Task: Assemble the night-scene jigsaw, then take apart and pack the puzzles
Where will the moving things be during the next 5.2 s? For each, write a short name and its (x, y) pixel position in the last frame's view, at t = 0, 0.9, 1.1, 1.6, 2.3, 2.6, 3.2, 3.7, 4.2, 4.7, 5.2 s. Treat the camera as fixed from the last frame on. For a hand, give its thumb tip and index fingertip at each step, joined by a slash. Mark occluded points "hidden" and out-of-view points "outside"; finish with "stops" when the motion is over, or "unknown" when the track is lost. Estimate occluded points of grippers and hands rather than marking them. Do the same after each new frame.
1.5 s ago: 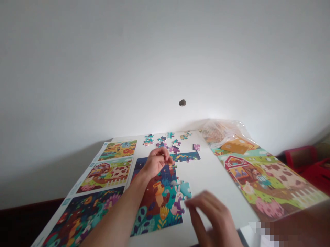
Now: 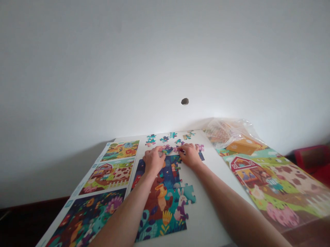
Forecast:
pink flower puzzle piece: (160, 148) (160, 146) (158, 145) (158, 145) (157, 145) (159, 144) (163, 146) (167, 148) stops
navy and green puzzle piece: (168, 149) (168, 149) (168, 149) (168, 149) (168, 149) (168, 149) (174, 148) (183, 143) (174, 147) (156, 147) (157, 146)
left hand: (163, 154)/(163, 148) (164, 150)/(163, 142) (159, 148)/(158, 142) (159, 149)/(158, 141) (158, 148)/(156, 142) (159, 147)/(159, 142) (168, 150)/(169, 144) (166, 152)/(167, 151) (170, 154)/(170, 143) (156, 152)/(158, 150) (159, 156)/(166, 154)
right hand: (181, 152)/(178, 151) (184, 146)/(182, 141) (188, 145)/(185, 141) (185, 145)/(183, 146) unknown

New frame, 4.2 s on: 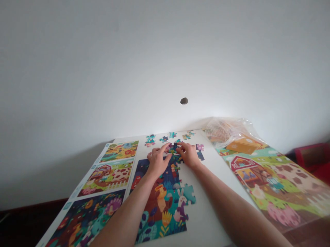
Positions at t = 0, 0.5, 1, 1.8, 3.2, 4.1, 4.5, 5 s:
navy and green puzzle piece: (173, 148) (156, 147) stops
left hand: (170, 154)/(170, 143) (155, 152)/(158, 150) (159, 157)/(166, 154) (160, 159)/(168, 155) (164, 156)/(168, 150) (169, 157)/(172, 150) (169, 157)/(172, 154) (169, 157)/(172, 155)
right hand: (178, 149)/(176, 145) (178, 152)/(175, 148) (188, 153)/(181, 147) (180, 152)/(179, 147) (184, 149)/(178, 144) (177, 153)/(176, 150) stops

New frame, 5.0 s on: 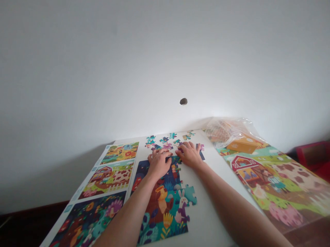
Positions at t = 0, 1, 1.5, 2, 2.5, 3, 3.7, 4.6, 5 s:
teal puzzle piece with white patch: (177, 143) (174, 144) (174, 144) (171, 143) (170, 144) (170, 148) (169, 145) (174, 149) (174, 149)
left hand: (170, 158)/(173, 155) (170, 158)/(174, 153) (170, 158)/(173, 153) (170, 158)/(174, 153) (169, 159)/(174, 152) (168, 158)/(175, 151) (166, 154)/(168, 146) (173, 156)/(171, 142) (173, 155)/(170, 144)
right hand: (177, 151)/(179, 149) (175, 151)/(174, 149) (176, 153)/(176, 144) (175, 154)/(173, 144) (173, 158)/(167, 148) (174, 155)/(169, 147) (176, 155)/(170, 147) (180, 146)/(177, 143) (179, 146)/(177, 145)

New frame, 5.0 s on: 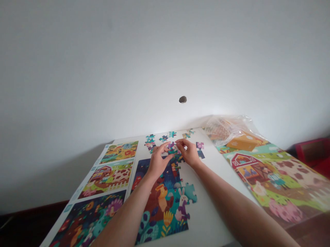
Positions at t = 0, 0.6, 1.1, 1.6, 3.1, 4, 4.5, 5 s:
teal puzzle piece with white patch: (173, 148) (172, 147) (171, 147) (183, 167) (196, 214) stops
left hand: (172, 154)/(170, 142) (171, 152)/(168, 141) (169, 152)/(167, 141) (166, 149)/(167, 144) (167, 152)/(169, 147) (173, 191)/(182, 194) (173, 192)/(181, 192) (162, 153)/(164, 152)
right hand: (179, 144)/(176, 143) (181, 150)/(174, 142) (174, 153)/(173, 142) (186, 177)/(184, 164) (202, 230)/(192, 214) (208, 224)/(197, 208) (204, 222)/(196, 214) (192, 188)/(189, 190)

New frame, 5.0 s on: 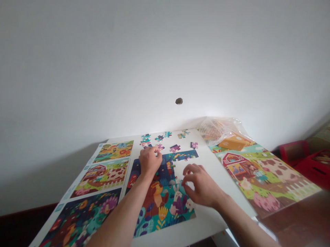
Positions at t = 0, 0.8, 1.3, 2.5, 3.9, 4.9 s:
pink flower puzzle piece: (160, 148) (160, 148) (160, 148) (160, 148) (163, 146) (170, 147)
left hand: (158, 152)/(159, 151) (153, 153)/(150, 148) (155, 153)/(154, 149) (152, 147)/(152, 150) (167, 156)/(171, 154) (170, 156)/(174, 147)
right hand: (186, 184)/(183, 186) (176, 154)/(174, 152) (176, 154)/(174, 153) (177, 152)/(174, 149) (179, 155)/(176, 144) (178, 147)/(175, 145)

